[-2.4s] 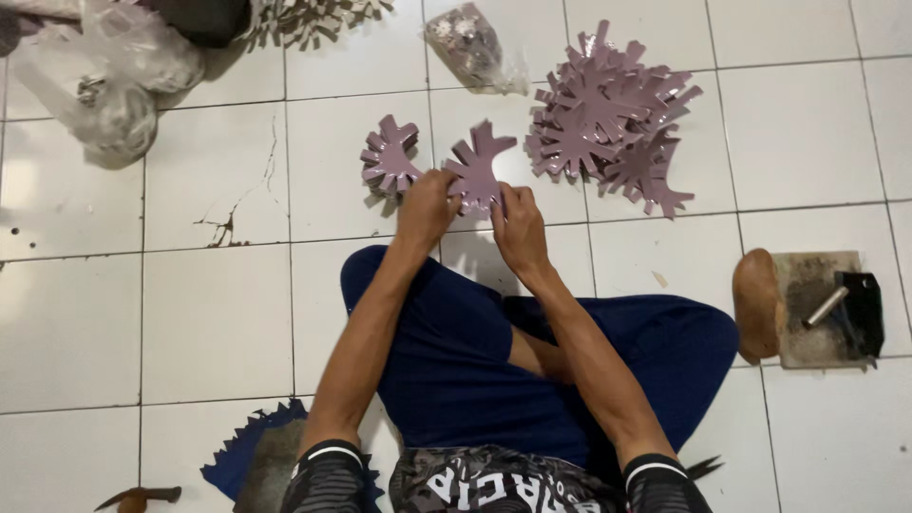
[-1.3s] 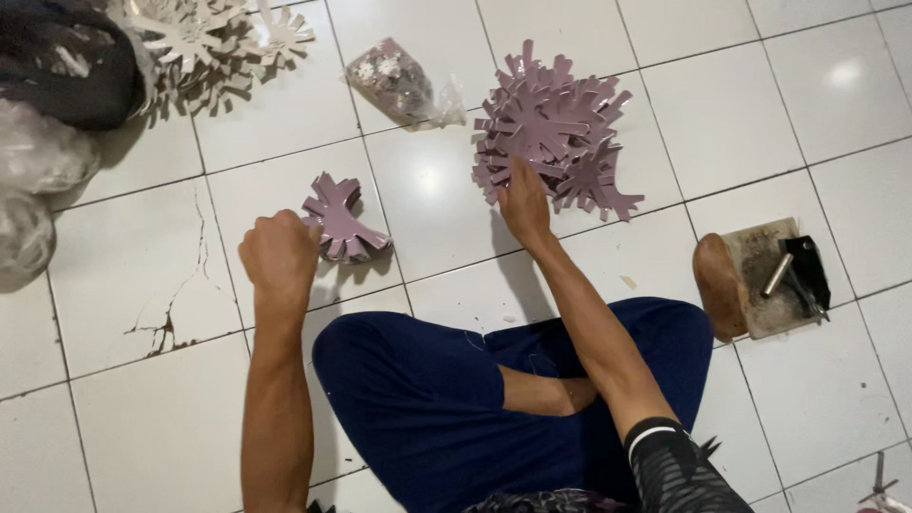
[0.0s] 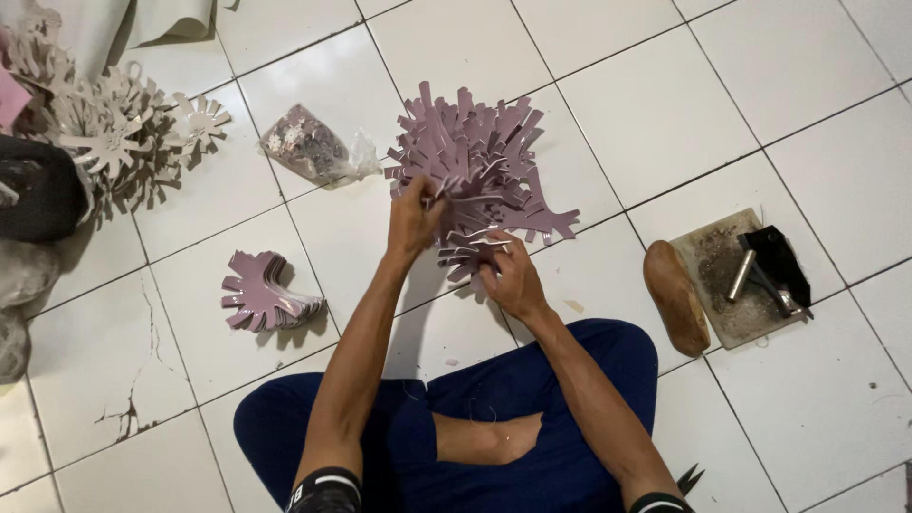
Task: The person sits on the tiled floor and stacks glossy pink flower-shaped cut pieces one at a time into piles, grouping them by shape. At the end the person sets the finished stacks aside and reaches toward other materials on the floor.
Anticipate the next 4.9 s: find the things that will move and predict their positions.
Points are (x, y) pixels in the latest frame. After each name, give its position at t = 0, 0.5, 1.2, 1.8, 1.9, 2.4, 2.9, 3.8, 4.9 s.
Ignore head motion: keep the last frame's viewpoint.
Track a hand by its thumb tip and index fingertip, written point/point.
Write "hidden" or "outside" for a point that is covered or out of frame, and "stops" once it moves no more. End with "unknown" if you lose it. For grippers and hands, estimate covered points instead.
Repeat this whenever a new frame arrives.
small stack of pink flower cutouts: (473, 248) (448, 299) (440, 315) (441, 323) (436, 321) (406, 277) (427, 301) (426, 301) (217, 293)
left hand: (447, 196)/(434, 194) (392, 275)/(397, 273) (440, 324)/(425, 303) (442, 320)/(439, 308) (443, 326)/(436, 309) (421, 311)/(400, 289) (425, 325)/(410, 312) (421, 317)/(411, 303) (248, 306)/(236, 287)
right hand: (486, 265)/(490, 259) (486, 289)/(481, 286) (469, 318)/(468, 279) (471, 315)/(472, 309) (470, 315)/(469, 304) (444, 261)/(438, 249) (452, 258)/(460, 231) (496, 274)/(500, 254) (282, 290)/(282, 273)

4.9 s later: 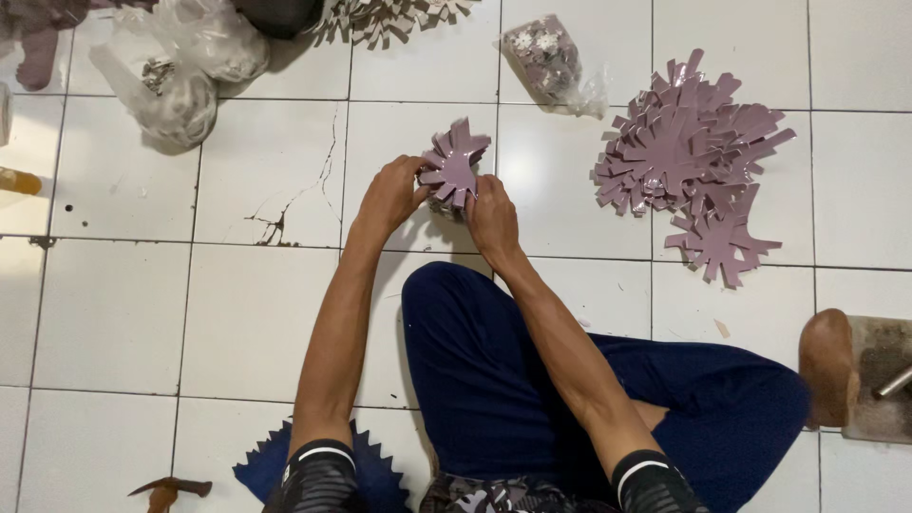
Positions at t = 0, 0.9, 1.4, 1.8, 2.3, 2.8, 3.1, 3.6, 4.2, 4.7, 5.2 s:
small stack of pink flower cutouts: (455, 165) (456, 169) (463, 171) (460, 173) (449, 174) (423, 181) stops
small stack of pink flower cutouts: (720, 237) (720, 237) (720, 237) (720, 237) (720, 237) (720, 237) (705, 253) (651, 290) (668, 296) (641, 279) (639, 302)
left hand: (429, 190)/(427, 167) (432, 195)/(423, 175) (446, 201)/(439, 187) (445, 206)/(435, 185) (435, 212)/(418, 207) (380, 262)/(364, 273) (528, 235)/(519, 231) (603, 293)/(599, 275) (626, 288)/(627, 278) (604, 287)/(617, 254) (604, 292)/(608, 273)
right hand: (469, 191)/(476, 175) (475, 198)/(481, 184) (480, 211)/(482, 185) (478, 217)/(476, 173) (484, 215)/(474, 193) (611, 215)/(635, 198) (672, 266)/(718, 234) (652, 300)/(672, 276) (637, 307)/(658, 287) (627, 291)/(650, 257) (656, 314)/(647, 289)

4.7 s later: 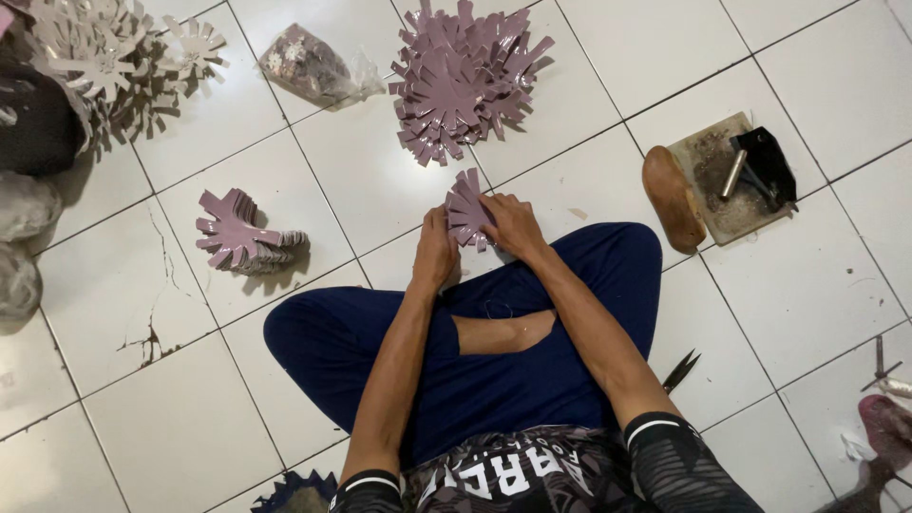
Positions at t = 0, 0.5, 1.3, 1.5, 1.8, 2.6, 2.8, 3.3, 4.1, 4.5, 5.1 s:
small stack of pink flower cutouts: (467, 211) (478, 230) (476, 220) (477, 221) (472, 229) (401, 201) (408, 198) (404, 213) stops
bunch of pink flower cutouts: hidden hidden hidden hidden hidden (445, 91) (439, 88) (509, 119) (478, 214) (481, 209) (488, 220)
left hand: (454, 233)/(446, 201) (458, 237)/(454, 220) (453, 237)/(451, 214) (454, 236)/(451, 219) (460, 231)/(456, 222) (387, 215)/(384, 199) (401, 221)/(392, 202) (386, 216)/(371, 205) (469, 223)/(472, 226) (473, 221)/(473, 229) (467, 225)/(469, 218)
right hand: (476, 226)/(475, 188) (505, 233)/(488, 216) (503, 215)/(498, 208) (503, 227)/(487, 209) (496, 242)/(470, 222) (441, 135)/(453, 104) (430, 116)/(451, 57) (502, 134)/(513, 140) (481, 225)/(498, 199) (497, 218)/(500, 209) (497, 222)/(500, 198)

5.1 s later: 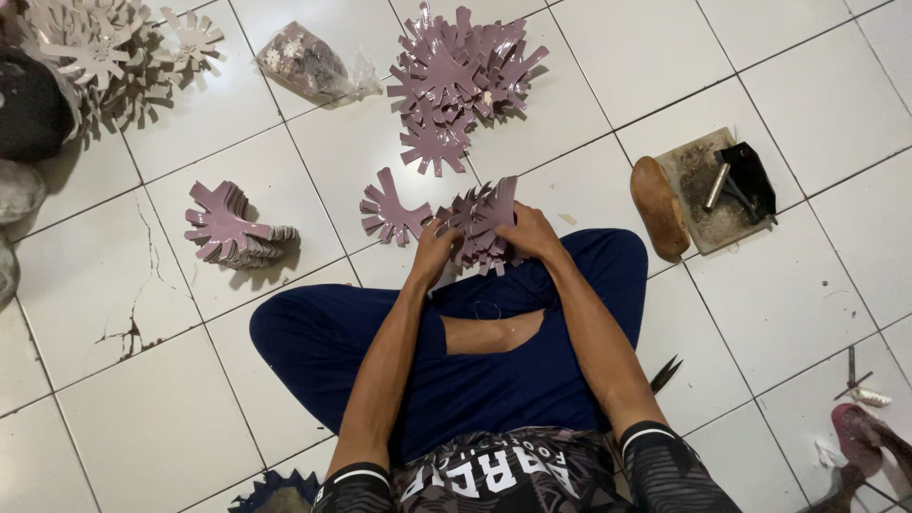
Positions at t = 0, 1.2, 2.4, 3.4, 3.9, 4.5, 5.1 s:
bunch of pink flower cutouts: (480, 224) (493, 208) (484, 201) (496, 207) (492, 210) (493, 213) (483, 208)
left hand: (460, 228)/(462, 221) (462, 227)/(454, 210) (481, 226)/(459, 201) (478, 215)/(468, 201) (477, 223)/(472, 205) stops
right hand: (490, 225)/(493, 202) (498, 188)/(494, 193) (485, 211)/(497, 194) (515, 225)/(512, 221) (511, 235)/(505, 224) (513, 228)/(505, 205) (484, 216)/(497, 208)

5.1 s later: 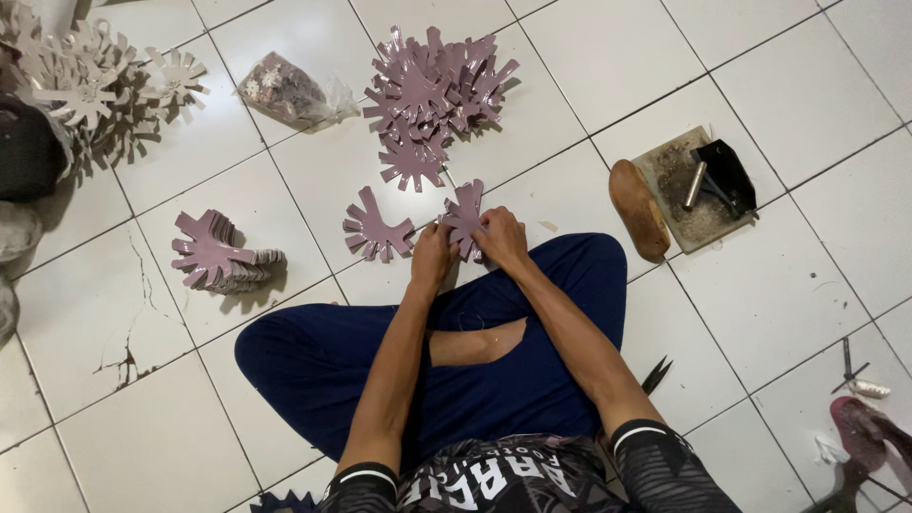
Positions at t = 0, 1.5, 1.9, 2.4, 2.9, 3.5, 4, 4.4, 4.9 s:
bunch of pink flower cutouts: (465, 219) (464, 227) (465, 230) (397, 207) (372, 226) (366, 224) (284, 209) (276, 208) (276, 208)
left hand: (460, 238)/(455, 220) (451, 242)/(443, 222) (453, 239)/(450, 228) (385, 220)/(380, 206) (367, 236)/(357, 227) (351, 235)/(345, 223) (363, 277)/(353, 280) (374, 273)/(365, 278) (391, 193)/(368, 174)
right hand: (466, 227)/(478, 218) (494, 238)/(476, 217) (487, 241)/(476, 234) (427, 216)/(424, 210) (399, 231)/(393, 229) (398, 234)/(393, 232) (322, 213)/(317, 213) (396, 168)/(402, 134) (413, 110)/(425, 99)

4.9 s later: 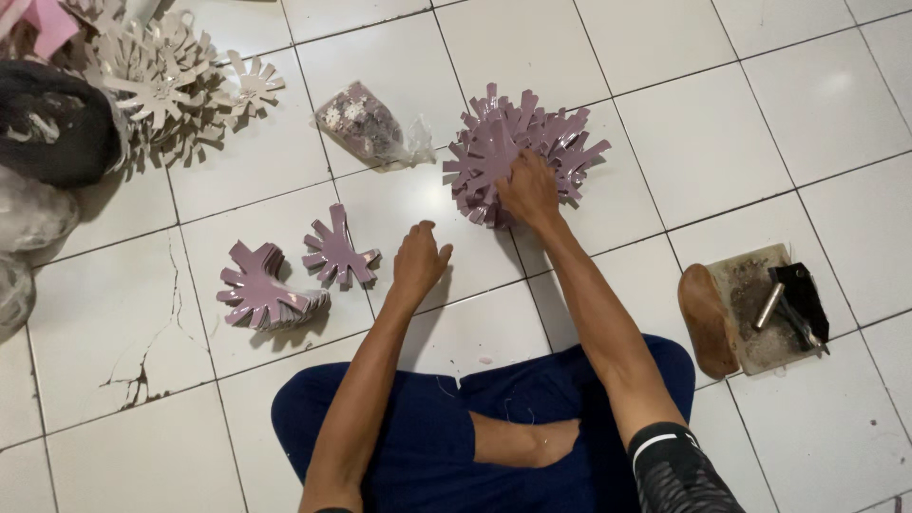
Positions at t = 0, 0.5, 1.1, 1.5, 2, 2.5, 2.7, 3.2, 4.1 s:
bunch of glossy pink cutouts: (497, 164) (487, 224) (488, 280) (489, 282) (492, 272) (492, 274) (496, 279) (494, 281) (486, 290)
left hand: (450, 249)/(430, 224) (466, 245)/(458, 242) (463, 315)/(441, 296) (450, 306)/(450, 293) (462, 307)/(457, 284) (465, 311)/(468, 293) (476, 310)/(477, 297) (442, 302)/(436, 283) (446, 301)/(449, 284)
right hand: (494, 173)/(507, 162) (475, 247)/(484, 226) (515, 314)/(511, 288) (507, 317)/(505, 299) (508, 306)/(506, 287) (515, 317)/(498, 299) (518, 324)/(505, 308) (548, 307)/(541, 282) (489, 337)/(489, 319)

